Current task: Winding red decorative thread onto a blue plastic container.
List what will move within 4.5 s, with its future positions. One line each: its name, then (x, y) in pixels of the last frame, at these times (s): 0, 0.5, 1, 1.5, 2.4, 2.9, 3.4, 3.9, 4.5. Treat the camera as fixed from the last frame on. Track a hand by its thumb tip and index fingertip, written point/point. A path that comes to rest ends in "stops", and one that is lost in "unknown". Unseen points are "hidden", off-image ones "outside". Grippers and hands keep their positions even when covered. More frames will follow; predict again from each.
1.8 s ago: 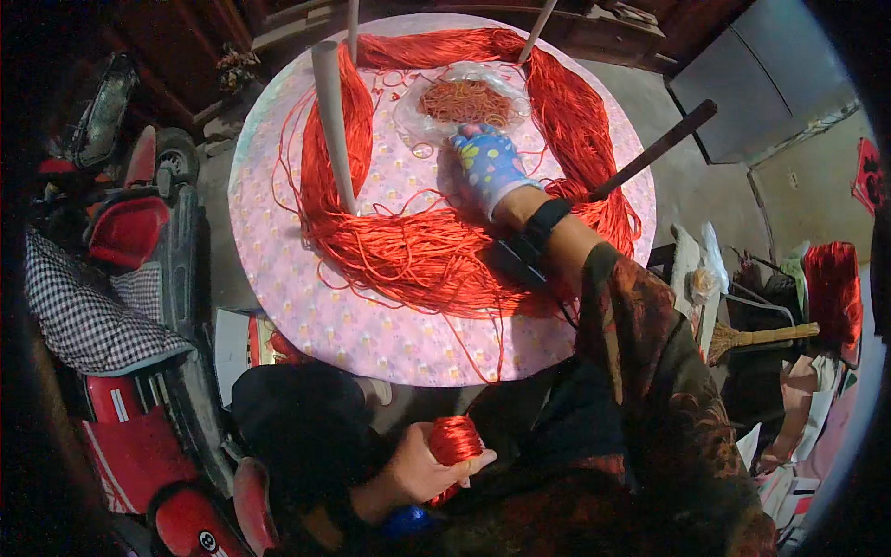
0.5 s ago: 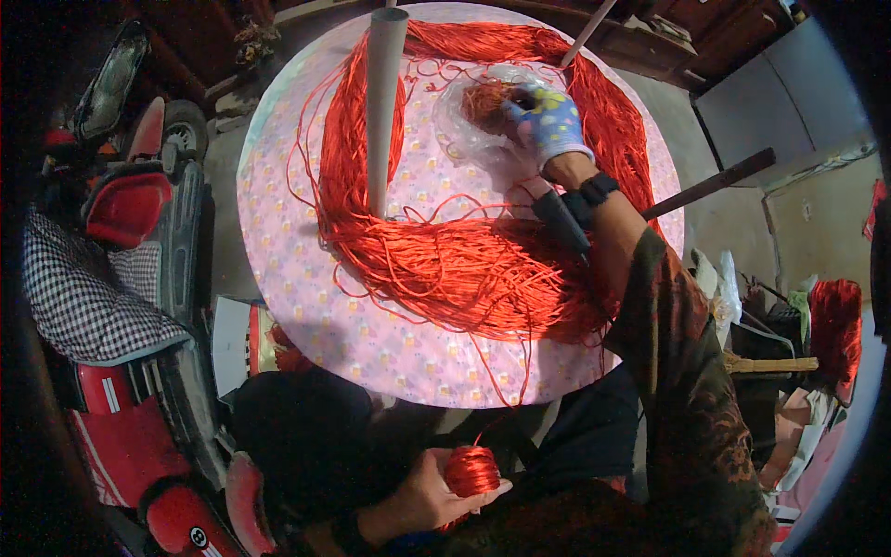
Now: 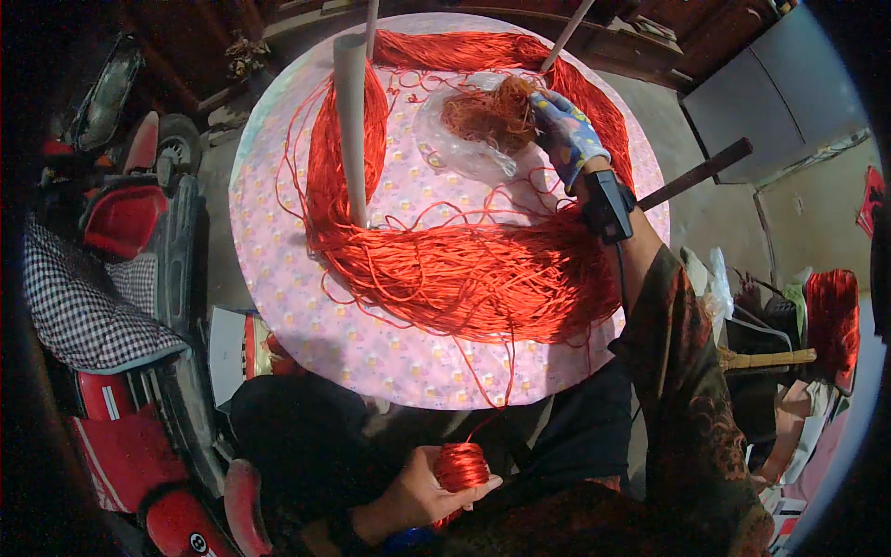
small red thread bundle: (459, 473) (453, 471) (459, 474) (478, 478) (508, 468) (514, 463) (512, 465) (504, 468) (521, 466)
clump of orange rubber bands: (512, 103) (511, 88) (559, 96) (750, 290) (694, 340) stops
left hand: (495, 488)/(479, 485) (489, 486)/(478, 480) (497, 485)/(483, 479) (508, 487)/(494, 471) (529, 477)/(521, 464) (537, 467)/(526, 465) (536, 468)/(522, 464) (528, 471)/(521, 465) (561, 470)/(553, 455)
right hand: (531, 97)/(528, 95) (529, 88)/(522, 84) (577, 111)/(560, 87) (742, 305)/(743, 278) (701, 360)/(705, 352) (683, 345)/(690, 338) (718, 349)/(712, 343) (735, 352)/(729, 343) (658, 428)/(635, 420)

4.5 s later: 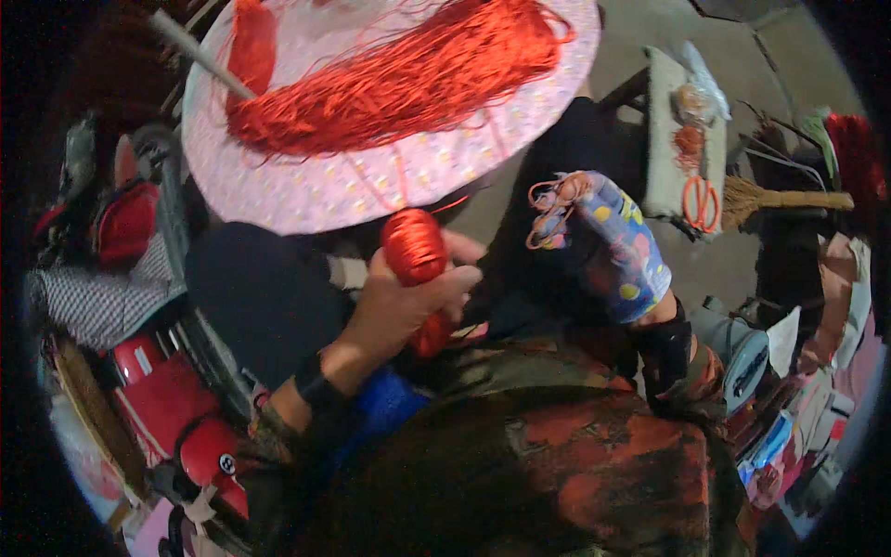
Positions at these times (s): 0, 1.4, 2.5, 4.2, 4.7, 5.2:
small red thread bundle: (419, 267) (393, 269) (398, 293) (378, 292) (437, 301) (380, 281)
left hand: (474, 272)/(468, 256) (440, 267)/(429, 267) (435, 290)/(436, 289) (405, 279)/(406, 288) (441, 321)/(430, 309) (411, 279)/(414, 271)
right hand: (601, 200)/(563, 193) (693, 162)/(699, 156) (466, 279)/(439, 255) (474, 291)/(471, 279) (447, 246)/(450, 244) (447, 297)/(430, 266)

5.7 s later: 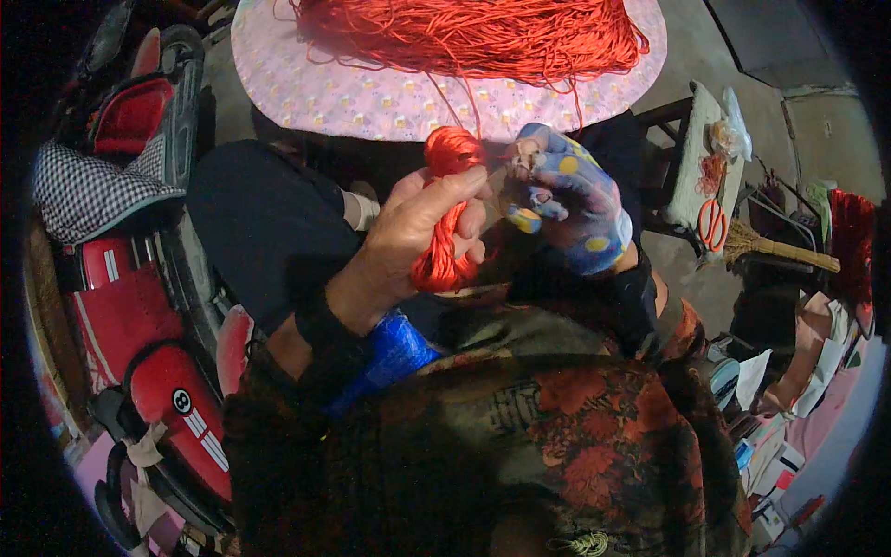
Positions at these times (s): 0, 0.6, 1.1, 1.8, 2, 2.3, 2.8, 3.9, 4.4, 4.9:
small red thread bundle: (447, 206) (454, 219) (481, 222) (476, 221) (470, 220) (454, 196) (378, 197) (341, 209) (358, 208) (358, 207)
orange-handled scissors: (711, 219) (711, 219) (711, 219) (711, 219) (726, 210) (707, 214) (714, 246) (508, 259) (485, 232) (505, 232)
left hand: (477, 175)/(486, 191) (486, 219)/(495, 197) (459, 246)/(466, 216) (491, 237)/(476, 214) (479, 230)/(477, 214) (447, 183)/(457, 169) (364, 162)/(382, 166) (302, 189)/(332, 189) (331, 191)/(364, 193) (341, 185)/(365, 202)
right hand: (527, 188)/(515, 173) (504, 228)/(482, 175) (497, 237)/(487, 130) (608, 209)/(593, 185) (697, 213)/(705, 207) (700, 223)/(709, 220) (707, 246)/(714, 249) (544, 290)/(496, 272) (503, 267)/(457, 238) (531, 250)/(473, 274)

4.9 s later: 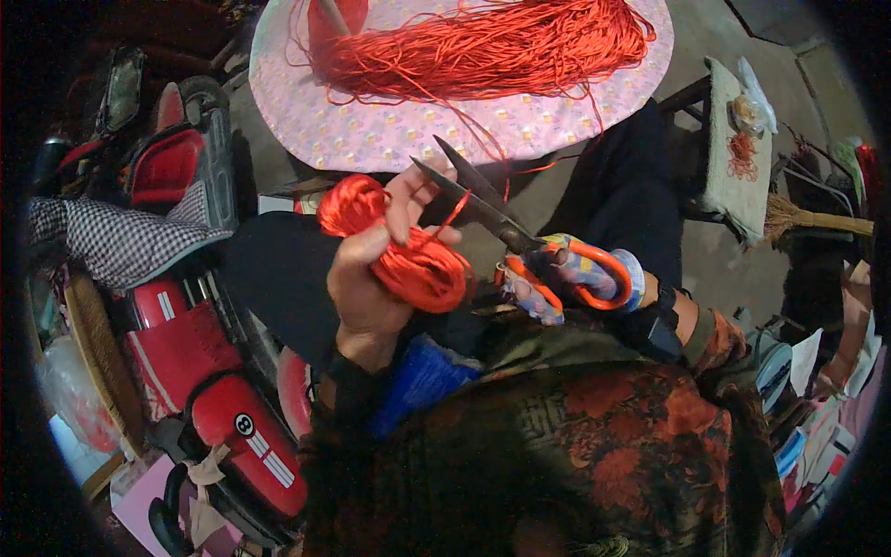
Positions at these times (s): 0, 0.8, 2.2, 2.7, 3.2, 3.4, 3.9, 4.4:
small red thread bundle: (395, 245) (444, 268) (183, 263) hidden hidden hidden hidden hidden
orange-handled scissors: (536, 251) (678, 193) (741, 190) stops
blue plastic container: (423, 382) (423, 382) (423, 382) (423, 382) (423, 382) (416, 383) (430, 369) (385, 294)
large red thread skein: (484, 56) (484, 56) (495, 54) (512, 50) (508, 60) (524, 50) (527, 43) (514, 46)
left hand: (376, 228)/(401, 238) (474, 272)/(467, 255) (159, 248)/(157, 239) (407, 314)/(388, 227) (357, 464)/(355, 451) (381, 447)/(358, 405) (418, 423)/(389, 388) (363, 348)/(342, 309)
right hand: (562, 266)/(512, 292) (665, 195)/(653, 192) (544, 256)/(535, 244) (452, 300)/(444, 281) (460, 379)/(444, 366) (460, 372)/(445, 365) (460, 342)/(435, 332) (511, 344)/(476, 330)

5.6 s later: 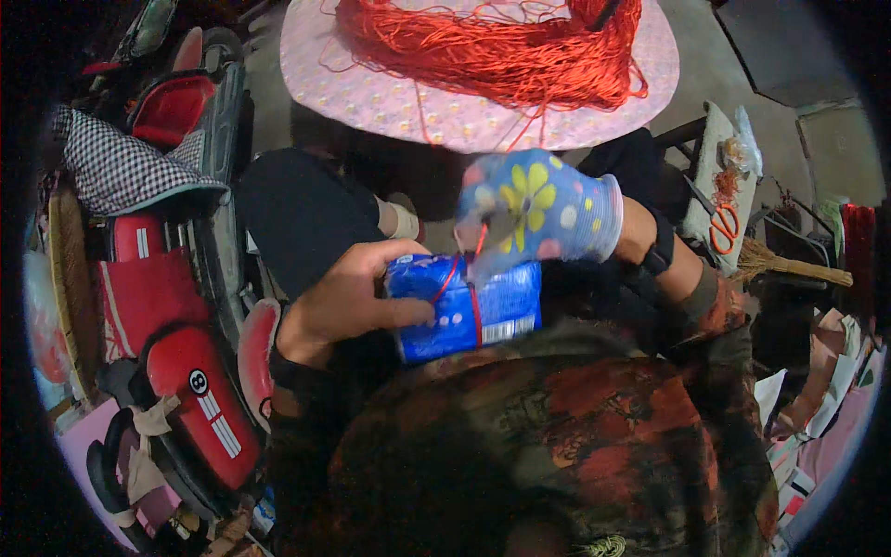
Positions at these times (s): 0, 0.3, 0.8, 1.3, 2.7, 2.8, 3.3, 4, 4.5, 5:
blue plastic container: (465, 305) (354, 232) (475, 317) (442, 226) (443, 303) (359, 190) (452, 252) (433, 224) (446, 219) (451, 225)
round pink turntable with pegs: (480, 39) (489, 21) (526, 4) (529, 12) (517, 9) (522, 7) (527, 1) outside (532, 4) (523, 16)
large red thread skein: (494, 63) (490, 60) (497, 61) (508, 52) (502, 35) (503, 34) (519, 33) (500, 49) (498, 56) (494, 59)
left hand: (431, 322)/(436, 279) (285, 267)/(337, 224) (427, 345)/(434, 276) (425, 263)/(414, 218) (387, 305)/(403, 245) (317, 242)/(337, 196) (414, 281)/(420, 213) (405, 264)/(394, 213) (424, 252)/(409, 206) (427, 250)/(415, 211)
right hand: (491, 261)/(479, 232) (534, 170)/(529, 142) (491, 252)/(496, 228) (514, 279)/(511, 265) (519, 209)/(517, 203) (524, 241)/(518, 237) (516, 245)/(505, 245) (531, 293)/(520, 277) (526, 283)/(520, 271) (521, 287)/(522, 276)

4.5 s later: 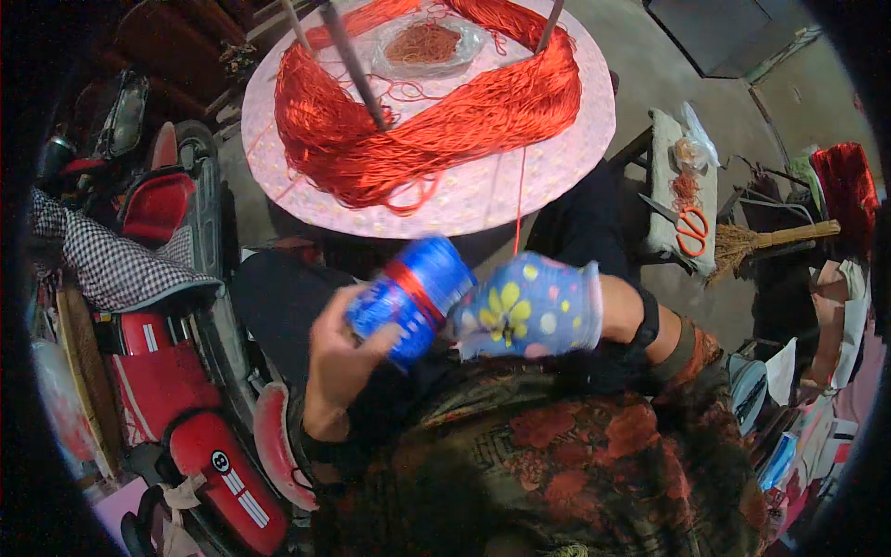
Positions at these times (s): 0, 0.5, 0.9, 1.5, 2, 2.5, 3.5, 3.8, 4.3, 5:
blue plastic container: (411, 298) (416, 302) (358, 278) (357, 276) (381, 272) (388, 276) (386, 311) (449, 354) (421, 327) (449, 378)
round pink turntable with pegs: (427, 100) (425, 110) (431, 111) (421, 111) (428, 104) (427, 97) (424, 97) (417, 108) stops
large red thread skein: (420, 146) (420, 147) (420, 163) (408, 139) (418, 126) (431, 120) (430, 151) (412, 149) (414, 156) (403, 143)
left hand: (394, 333)/(375, 292) (395, 330)/(382, 295) (306, 323)/(332, 283) (309, 319)/(333, 288) (362, 322)/(355, 288) (361, 325)/(349, 287) (343, 357)/(357, 309) (418, 368)/(414, 321) (414, 345)/(408, 303) (402, 395)/(414, 339)
right hand: (482, 346)/(477, 336) (482, 349)/(482, 339) (480, 309)/(476, 301) (485, 342)/(477, 335) (485, 337)/(484, 330) (485, 338)/(476, 331) (484, 315)/(473, 305) (469, 304)/(470, 289) (473, 326)/(479, 309) (471, 279)/(466, 270)

